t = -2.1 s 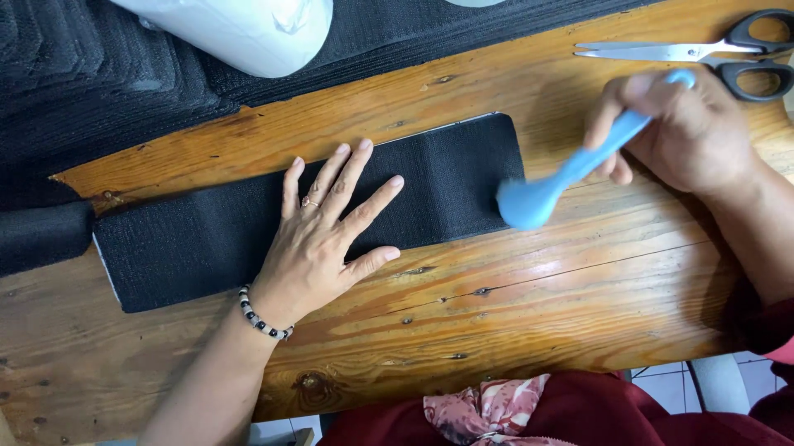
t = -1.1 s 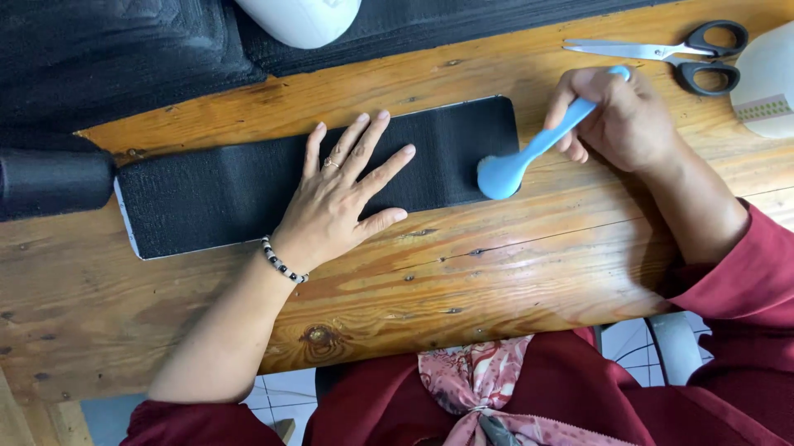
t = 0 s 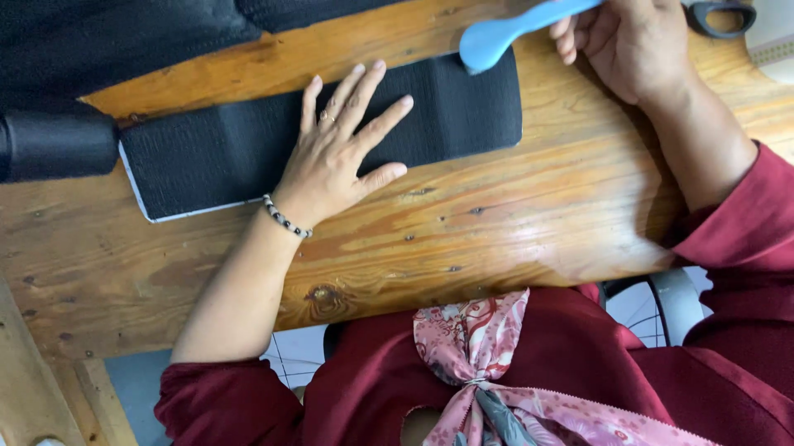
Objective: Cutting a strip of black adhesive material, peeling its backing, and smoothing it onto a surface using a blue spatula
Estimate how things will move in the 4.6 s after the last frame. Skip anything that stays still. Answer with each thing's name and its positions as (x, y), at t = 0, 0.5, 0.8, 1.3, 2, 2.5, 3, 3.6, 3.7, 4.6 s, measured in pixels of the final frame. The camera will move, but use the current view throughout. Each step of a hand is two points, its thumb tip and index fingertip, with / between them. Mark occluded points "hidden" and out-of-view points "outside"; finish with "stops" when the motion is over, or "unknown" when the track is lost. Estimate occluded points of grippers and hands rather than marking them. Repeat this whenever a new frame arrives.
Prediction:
blue plastic spatula: (536, 17) (554, 84) (566, 14) (552, 64) (557, 27) (547, 73) (542, 56) (520, 62) (527, 17) (565, 47)
right hand: outside/(564, 13) (585, 12)/(556, 63) outside outside/(556, 48) outside/(565, 17) (592, 6)/(554, 55) outside/(552, 36) outside/(535, 45) outside/(548, 2) outside/(584, 24)

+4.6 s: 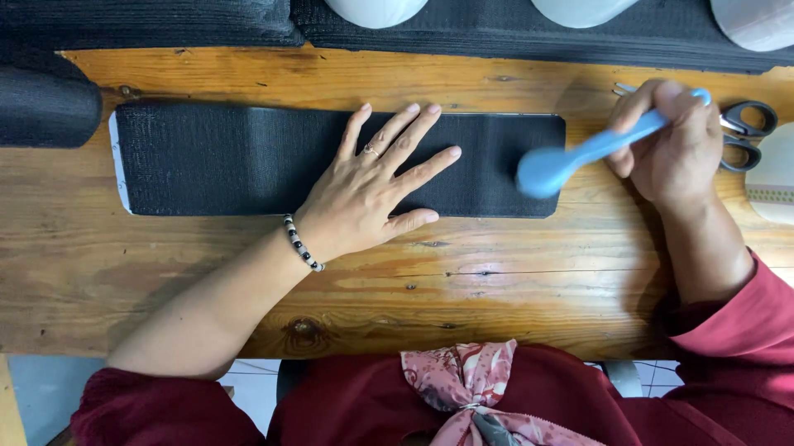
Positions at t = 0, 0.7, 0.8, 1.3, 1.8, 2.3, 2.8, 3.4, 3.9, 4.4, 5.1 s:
blue plastic spatula: (602, 145) (600, 106) (599, 111) (589, 104) (564, 155) (552, 173) (550, 180) (590, 111) (601, 112) (586, 135) (589, 141)
black adhesive strip with white backing: (339, 162) (339, 163) (339, 164) (340, 165) (340, 164) (340, 164) (342, 163) (381, 163) (392, 163) stops
left hand: (439, 214)/(460, 151) (436, 214)/(459, 152) (435, 215)/(459, 153) (435, 214)/(460, 154) (434, 216)/(459, 155) (434, 216)/(460, 154) (435, 215)/(462, 155) (467, 210)/(492, 150) (461, 210)/(484, 146) stops
right hand: (669, 82)/(623, 130) (680, 70)/(623, 98) (682, 75)/(622, 104) (669, 79)/(614, 97) (627, 114)/(583, 141) (606, 133)/(566, 158) (599, 131)/(562, 160) (664, 94)/(610, 100) (668, 87)/(617, 102) (648, 98)/(600, 122) (650, 103)/(603, 127)

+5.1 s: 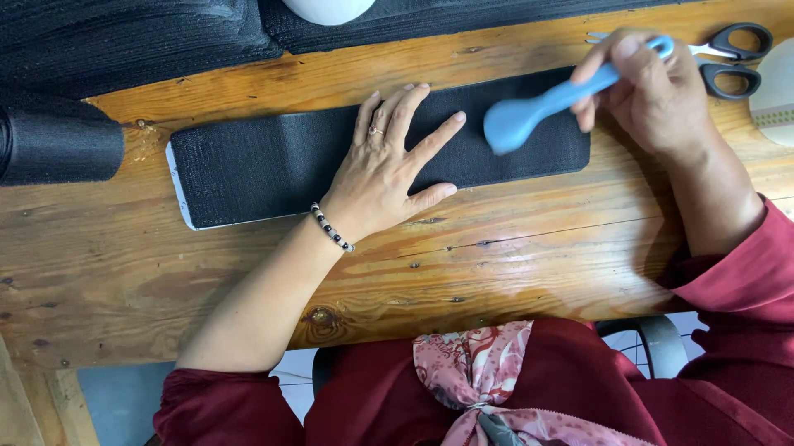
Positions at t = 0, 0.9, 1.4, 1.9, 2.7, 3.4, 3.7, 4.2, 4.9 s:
blue plastic spatula: (567, 94) (576, 56) (564, 56) (555, 114) (577, 47) (574, 88) (572, 93) (577, 130) (572, 143)
black adhesive strip with white backing: (381, 151) (383, 149) (385, 149) (390, 148) (418, 140) stops
left hand: (456, 185)/(463, 117) (457, 186)/(464, 116) (456, 186)/(464, 117) (462, 187)/(469, 118) (486, 179)/(492, 101) (416, 184)/(404, 108) stops
right hand: (618, 43)/(579, 78) (641, 18)/(594, 44) (624, 25)/(581, 45) (595, 60)/(560, 98) outside/(599, 32) (622, 32)/(586, 74) (620, 36)/(585, 75) (606, 69)/(582, 110) (598, 82)/(576, 126)

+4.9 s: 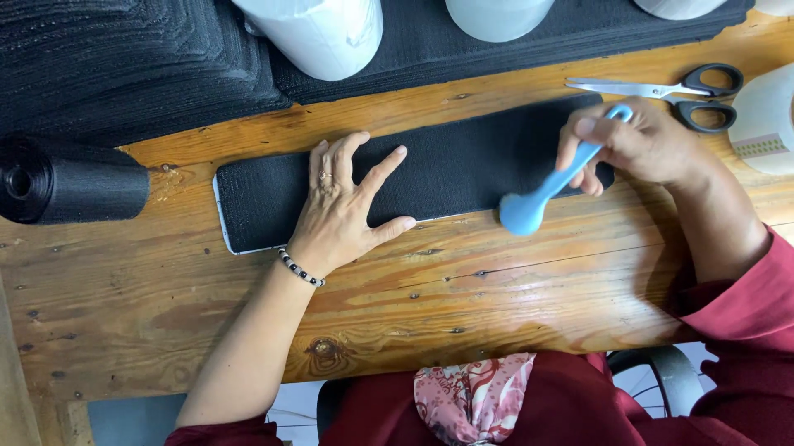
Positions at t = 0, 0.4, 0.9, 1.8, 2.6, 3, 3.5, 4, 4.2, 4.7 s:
blue plastic spatula: (560, 178) (558, 92) (540, 149) (541, 151) (540, 184) (534, 97) (530, 153) (537, 185) (530, 145) (520, 176)
black adhesive strip with white backing: (413, 175) (414, 174) (419, 173) (423, 171) stops
right hand: (578, 124)/(562, 163) (606, 67)/(570, 87) (575, 106)/(545, 136) (573, 102)/(546, 139) (551, 130)/(539, 170) (585, 72)/(549, 89) (563, 106)/(534, 137) (553, 131)/(537, 168) (566, 103)/(535, 133) (544, 126)/(522, 160)

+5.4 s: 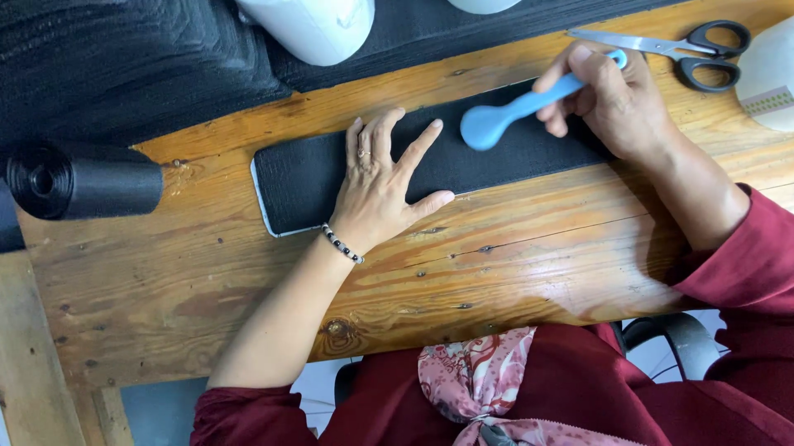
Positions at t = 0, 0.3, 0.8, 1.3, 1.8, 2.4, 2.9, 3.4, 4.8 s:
blue plastic spatula: (533, 103) (531, 122) (516, 136) (513, 152) (511, 115) (508, 110) (513, 81) (513, 94) (529, 102)
black adhesive strip with white backing: (454, 145) (454, 147) (453, 146) (454, 145) (453, 145) (453, 146) (453, 145) (452, 146) (473, 137)
left hand: (453, 192)/(439, 125) (453, 193)/(439, 124) (453, 194)/(436, 123) (456, 196)/(421, 111) (454, 195)/(419, 114) (455, 194)/(420, 114) (455, 194)/(420, 114) (455, 195)/(420, 114) (475, 188)/(439, 106)
right hand: (572, 54)/(539, 90) (561, 68)/(534, 109) (538, 84)/(513, 124) (531, 99)/(511, 138) (548, 68)/(515, 103) (548, 69)/(518, 98) (558, 57)/(527, 71) (552, 62)/(520, 86) (565, 51)/(533, 89)

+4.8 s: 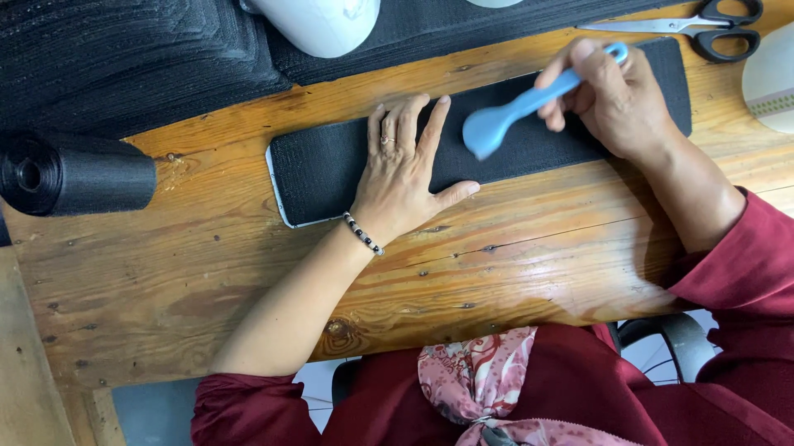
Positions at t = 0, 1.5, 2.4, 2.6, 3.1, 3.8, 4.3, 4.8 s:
blue plastic spatula: (537, 98) (528, 63) (531, 75) (531, 73) (538, 66) (529, 68) (517, 93) (510, 86)
left hand: (479, 185)/(444, 101) (480, 186)/(445, 101) (428, 196)/(393, 106) (411, 197)/(368, 113) (410, 193)/(380, 115) (408, 196)/(387, 122) stops
right hand: (576, 46)/(541, 85) (580, 36)/(547, 51) (582, 30)/(540, 63) (583, 30)/(543, 60) (593, 30)/(554, 55) (578, 35)/(542, 54) (556, 59)/(526, 86) (550, 57)/(520, 82)

